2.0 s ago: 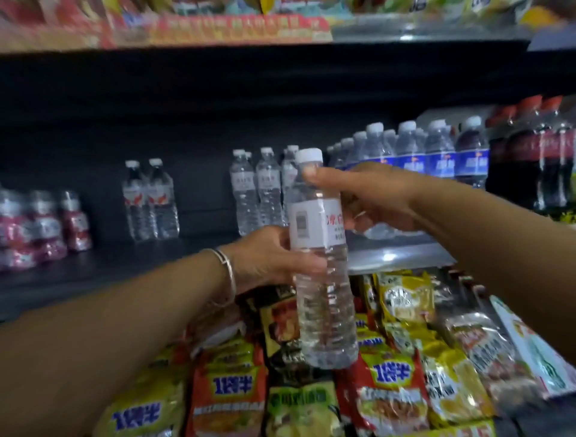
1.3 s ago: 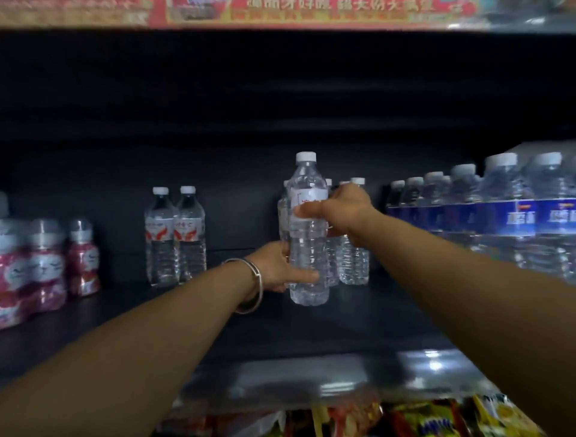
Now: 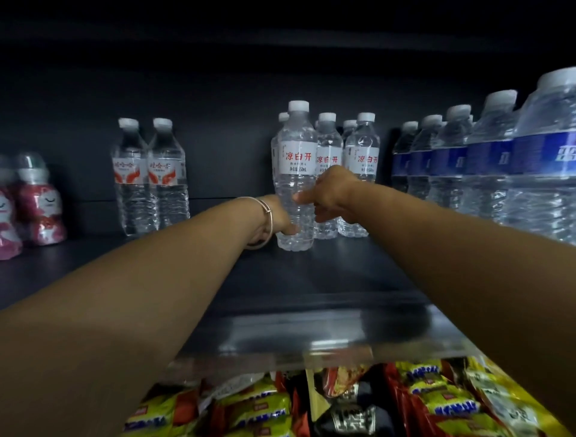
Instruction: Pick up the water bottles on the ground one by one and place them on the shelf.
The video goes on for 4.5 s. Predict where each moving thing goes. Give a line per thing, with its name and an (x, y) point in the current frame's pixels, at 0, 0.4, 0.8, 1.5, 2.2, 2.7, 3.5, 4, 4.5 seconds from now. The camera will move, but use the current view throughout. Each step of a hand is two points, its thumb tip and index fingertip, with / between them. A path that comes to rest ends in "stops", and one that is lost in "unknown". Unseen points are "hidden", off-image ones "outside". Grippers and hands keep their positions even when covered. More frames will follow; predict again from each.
water bottle with red-patterned label: hidden hidden hidden outside outside outside hidden (273, 120) (215, 180)
left hand: (299, 232)/(291, 221) (309, 224)/(305, 208) (510, 413)/(489, 317) outside outside outside unknown
right hand: (289, 196)/(308, 198) (334, 220)/(341, 179) (566, 401)/(535, 305) outside outside outside unknown

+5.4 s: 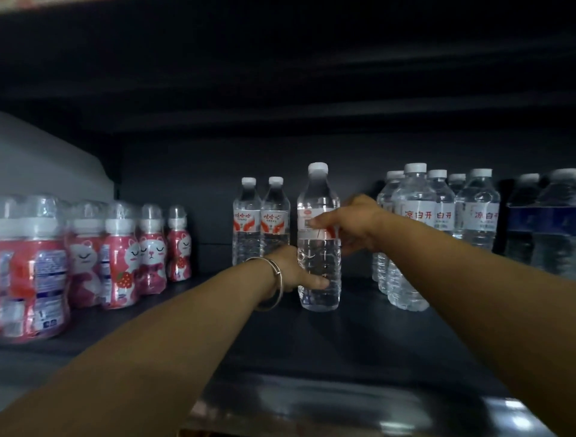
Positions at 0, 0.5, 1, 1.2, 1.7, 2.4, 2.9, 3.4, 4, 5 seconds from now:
water bottle with red-patterned label: (319, 239) (306, 235) (306, 233) (304, 233) (304, 230) (303, 228) stops
left hand: (326, 284)/(323, 270) (304, 275)/(310, 263) (325, 272)/(300, 248) (324, 271)/(286, 241) (298, 273)/(276, 243) (300, 291)/(294, 263) (300, 287)/(295, 259) (414, 312)/(384, 256) unknown
right hand: (309, 226)/(323, 221) (305, 228)/(307, 225) (291, 237)/(303, 230) (294, 243)/(302, 236) (299, 239)/(300, 234) (298, 238)/(300, 235) (312, 252)/(312, 242) (446, 313)/(425, 267) unknown

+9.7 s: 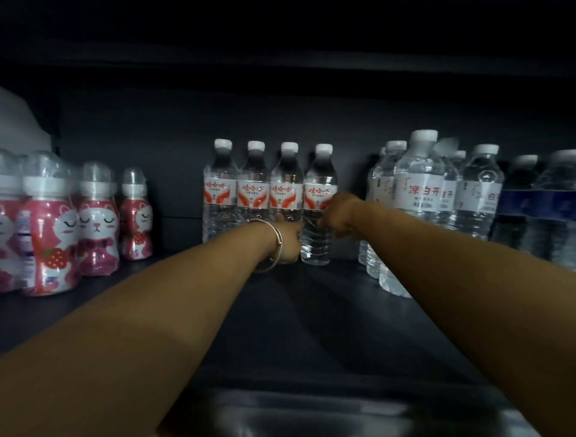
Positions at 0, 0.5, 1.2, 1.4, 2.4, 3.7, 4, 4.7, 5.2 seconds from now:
left hand: (290, 254)/(304, 218) (377, 294)/(356, 243) outside unknown
right hand: (319, 222)/(322, 218) (405, 284)/(396, 252) unknown

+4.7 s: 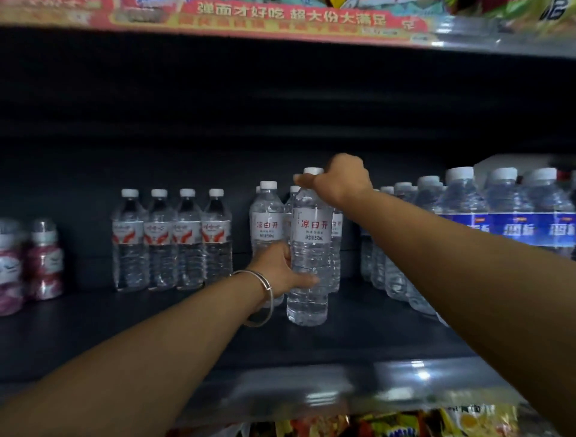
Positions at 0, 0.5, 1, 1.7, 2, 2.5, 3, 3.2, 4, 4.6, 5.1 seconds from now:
clear water bottle with white label: (311, 248) (306, 248) (301, 242) (299, 236) stops
left hand: (323, 280)/(309, 263) (316, 281)/(303, 270) (286, 283)/(280, 258) (281, 281)/(282, 258) (331, 318)/(330, 274) outside outside outside outside outside outside
right hand: (294, 173)/(325, 186) (296, 255)/(304, 245) (287, 249)/(302, 242) (301, 259)/(319, 241) (345, 309)/(344, 251) outside outside outside outside outside outside

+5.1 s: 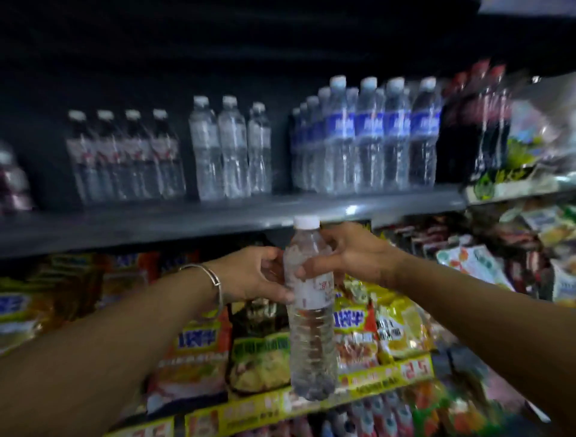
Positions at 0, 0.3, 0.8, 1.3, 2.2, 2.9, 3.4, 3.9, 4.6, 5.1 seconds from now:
clear water bottle with white label: (311, 306) (258, 176) (235, 113) (252, 136) (259, 144) (255, 142) (245, 136) hidden hidden hidden
left hand: (288, 310)/(297, 274) (245, 169)/(255, 158) (236, 131)/(231, 124) (261, 172)/(247, 165) (249, 179)/(248, 176) (252, 172)/(250, 167) (290, 189)/(287, 155) (340, 383)/(344, 341) outside outside
right hand: (299, 276)/(299, 263) (242, 126)/(267, 137) (216, 68)/(250, 85) (231, 108)/(260, 113) (251, 148)/(259, 146) (256, 148)/(268, 148) (300, 191)/(302, 154) (374, 388)/(366, 341) outside outside

